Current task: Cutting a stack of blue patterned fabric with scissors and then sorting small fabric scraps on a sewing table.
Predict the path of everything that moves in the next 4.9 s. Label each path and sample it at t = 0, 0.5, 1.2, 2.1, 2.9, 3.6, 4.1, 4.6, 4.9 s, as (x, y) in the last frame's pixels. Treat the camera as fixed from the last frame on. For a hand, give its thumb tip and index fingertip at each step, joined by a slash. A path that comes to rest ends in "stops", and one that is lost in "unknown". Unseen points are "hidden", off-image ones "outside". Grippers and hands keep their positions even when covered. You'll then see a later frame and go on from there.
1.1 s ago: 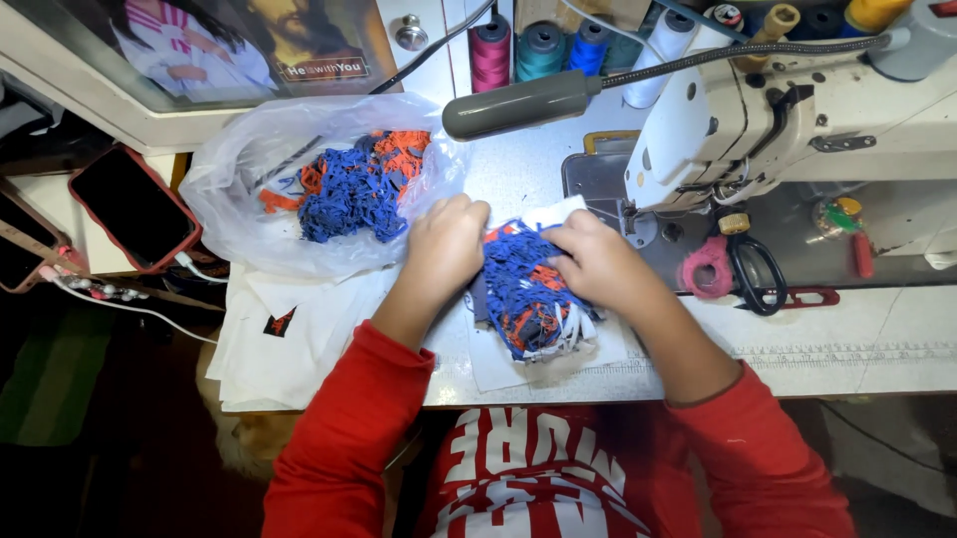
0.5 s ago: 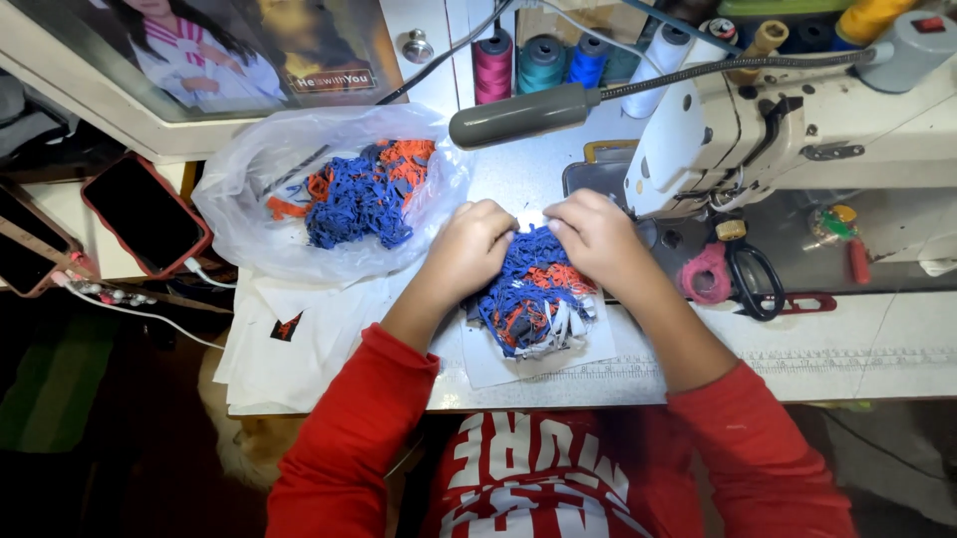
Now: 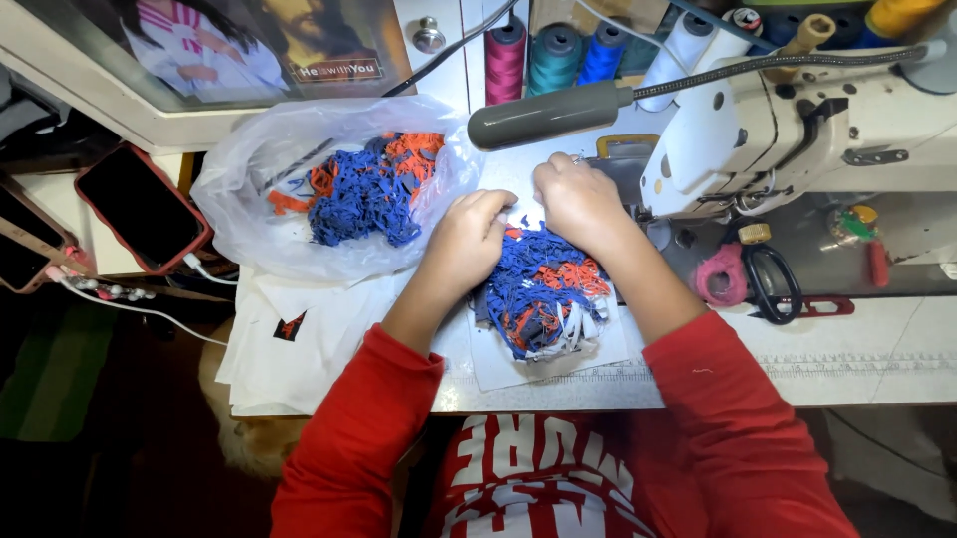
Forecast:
left hand: (502, 219)/(518, 203) (531, 241)/(532, 227) (519, 245)/(524, 225) (499, 235)/(508, 222) (517, 275)/(512, 273) (523, 294)/(524, 277) (535, 299)/(534, 269) (493, 252)/(486, 239) (484, 264)/(485, 234)
right hand: (538, 196)/(546, 193) (570, 261)/(563, 230) (563, 245)/(567, 229) (566, 250)/(553, 230) (569, 266)/(573, 269) (560, 293)/(552, 280) (566, 273)/(557, 252) (562, 293)/(559, 281) (543, 327)/(530, 310)

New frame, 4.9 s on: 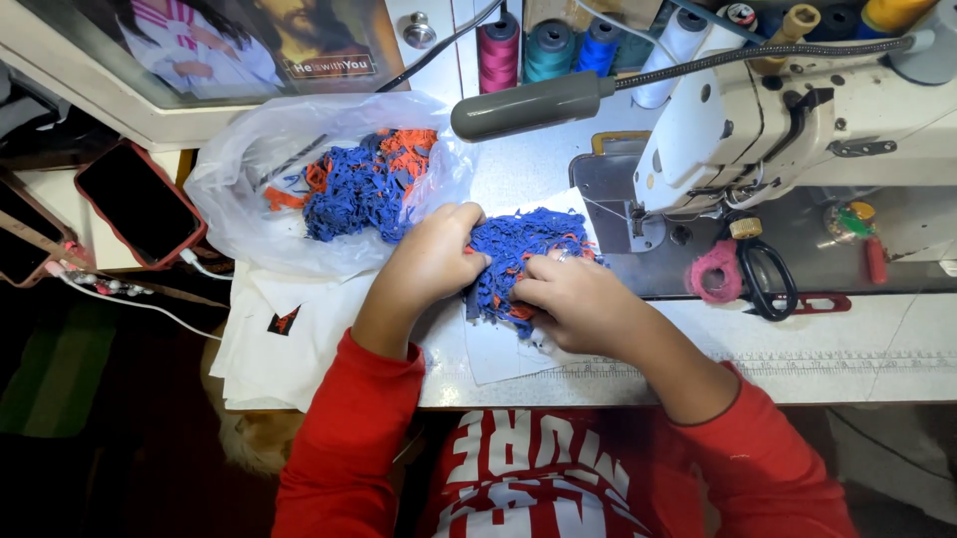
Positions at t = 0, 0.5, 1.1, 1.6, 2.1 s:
left hand: (480, 259)/(481, 229) (515, 312)/(517, 285) (499, 317)/(493, 305) (513, 294)/(513, 277) (504, 264)/(501, 252)
right hand: (538, 322)/(525, 305) (552, 300)/(546, 294) (581, 298)/(586, 291) (551, 330)/(551, 320) (544, 317)/(545, 298)

